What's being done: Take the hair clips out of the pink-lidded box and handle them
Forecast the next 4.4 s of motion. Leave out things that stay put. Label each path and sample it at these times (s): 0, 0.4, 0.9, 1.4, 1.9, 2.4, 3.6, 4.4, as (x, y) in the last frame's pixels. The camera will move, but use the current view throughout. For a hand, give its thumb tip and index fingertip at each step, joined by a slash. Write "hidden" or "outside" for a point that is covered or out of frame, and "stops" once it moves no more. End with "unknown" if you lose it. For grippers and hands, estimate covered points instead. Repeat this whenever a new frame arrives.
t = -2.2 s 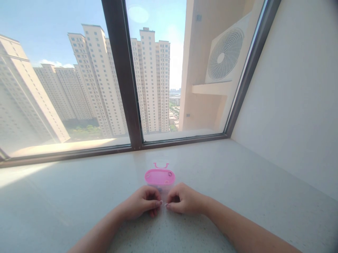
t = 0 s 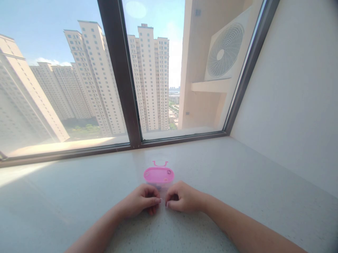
right hand: (172, 205)/(166, 209) (172, 206)/(166, 209) (171, 204)/(167, 209) (171, 204)/(168, 209) (170, 204)/(170, 209) (170, 205)/(170, 209) (171, 208)/(172, 212) (172, 209)/(173, 212)

